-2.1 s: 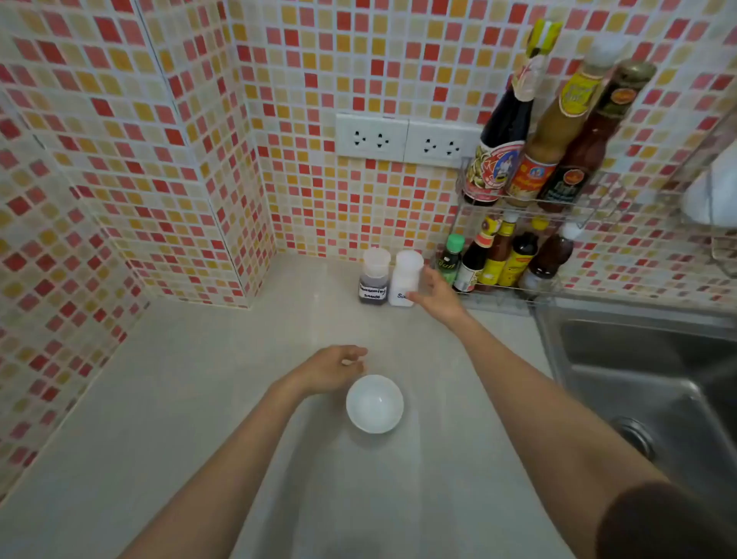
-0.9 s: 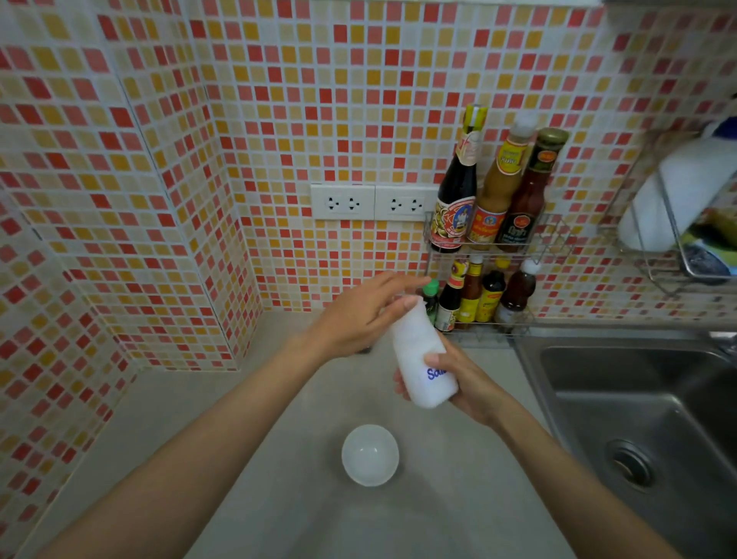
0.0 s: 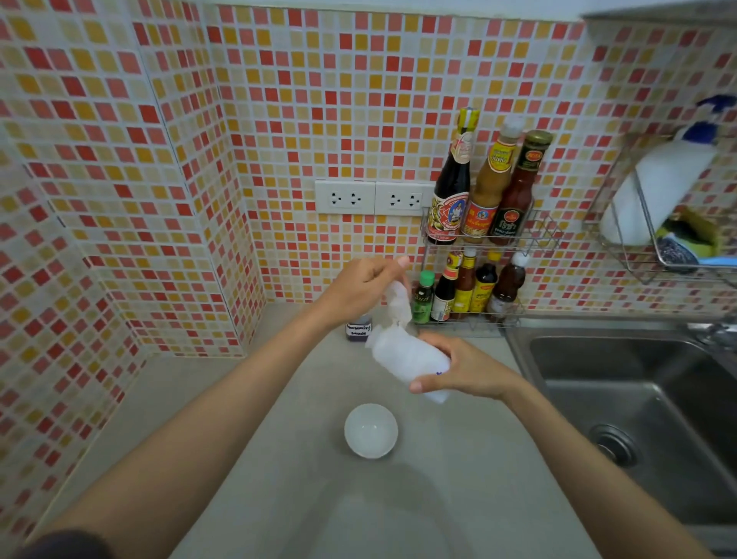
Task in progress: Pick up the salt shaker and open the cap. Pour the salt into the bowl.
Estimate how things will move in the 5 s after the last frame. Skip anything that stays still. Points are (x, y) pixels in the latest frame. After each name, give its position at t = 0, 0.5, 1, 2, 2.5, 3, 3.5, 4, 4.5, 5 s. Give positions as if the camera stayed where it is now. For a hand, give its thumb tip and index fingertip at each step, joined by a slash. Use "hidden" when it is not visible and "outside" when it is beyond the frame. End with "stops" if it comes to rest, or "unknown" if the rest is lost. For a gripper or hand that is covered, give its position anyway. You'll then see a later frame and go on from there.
white plastic salt shaker: (409, 361) (419, 415) (407, 412) (404, 405) (404, 402) stops
left hand: (400, 263)/(395, 293) (363, 423)/(348, 388) (377, 464)/(357, 408) (378, 463)/(356, 412) stops
right hand: (410, 388)/(405, 356) (421, 442)/(423, 409) (424, 424)/(414, 394) (426, 410)/(406, 381) (425, 408)/(407, 378) stops

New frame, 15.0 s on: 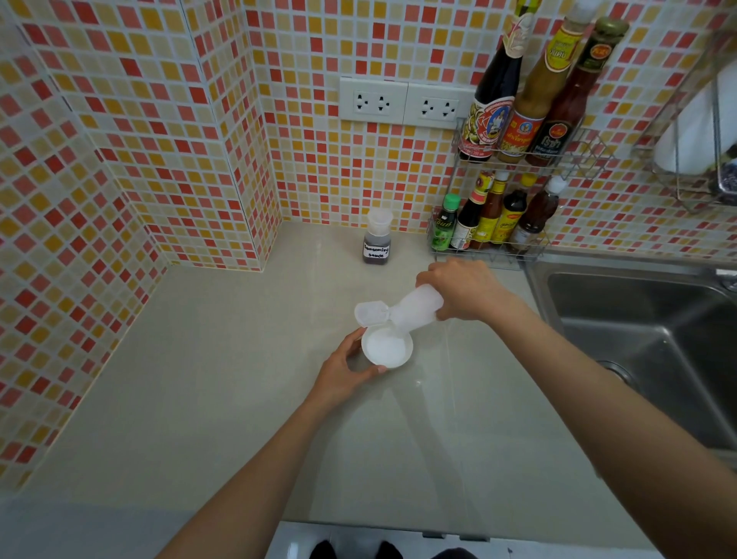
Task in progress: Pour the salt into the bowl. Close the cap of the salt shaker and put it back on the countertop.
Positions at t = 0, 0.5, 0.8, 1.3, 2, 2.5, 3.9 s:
white plastic salt shaker: (416, 308) (430, 327) (432, 345) (444, 305) (474, 268) (461, 262) (406, 237)
left hand: (387, 370)/(369, 329) (385, 372)/(367, 328) (380, 372)/(369, 329) (412, 234)/(408, 205) (471, 196)/(480, 194) (436, 208)/(436, 209) (368, 332)/(372, 327)
right hand: (437, 311)/(419, 282) (440, 348)/(437, 317) (429, 365)/(431, 340) (438, 325)/(430, 293) (465, 272)/(444, 276) (448, 267)/(446, 255) (402, 252)/(416, 230)

